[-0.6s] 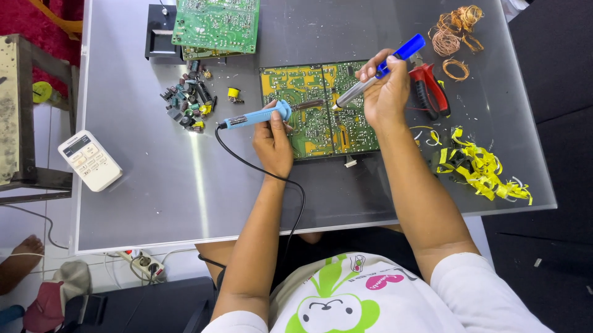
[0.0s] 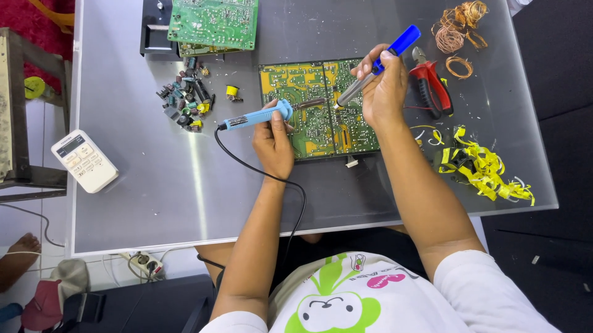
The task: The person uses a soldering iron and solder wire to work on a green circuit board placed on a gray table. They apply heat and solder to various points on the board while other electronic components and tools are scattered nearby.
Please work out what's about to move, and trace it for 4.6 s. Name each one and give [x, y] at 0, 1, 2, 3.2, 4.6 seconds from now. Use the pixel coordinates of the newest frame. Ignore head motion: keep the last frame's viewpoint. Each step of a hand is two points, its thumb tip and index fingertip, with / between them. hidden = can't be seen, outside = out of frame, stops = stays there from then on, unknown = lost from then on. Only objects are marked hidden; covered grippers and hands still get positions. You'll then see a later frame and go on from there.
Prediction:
blue and silver desoldering pump: [377, 68] [361, 58] [388, 90] [361, 68] [375, 78]
right hand: [380, 55]/[374, 58] [351, 54]/[348, 46] [401, 82]/[390, 77] [353, 65]/[349, 62] [374, 67]/[372, 62]

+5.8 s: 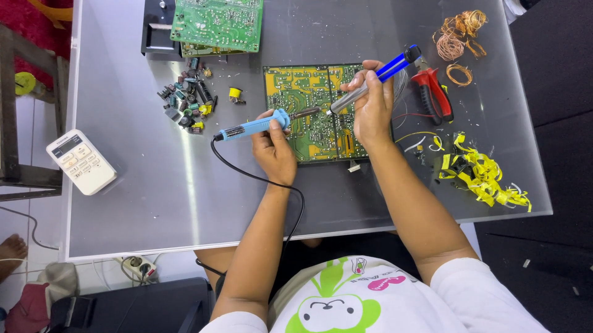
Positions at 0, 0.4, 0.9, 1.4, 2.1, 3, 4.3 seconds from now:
blue and silver desoldering pump: [372, 80] [357, 89] [347, 85] [377, 88] [386, 95] [420, 93] [414, 95]
right hand: [371, 73]/[366, 64] [355, 89]/[339, 78] [354, 76]/[334, 88] [390, 76]/[371, 77] [405, 77]/[394, 79] [436, 78]/[427, 80] [435, 82]/[417, 84]

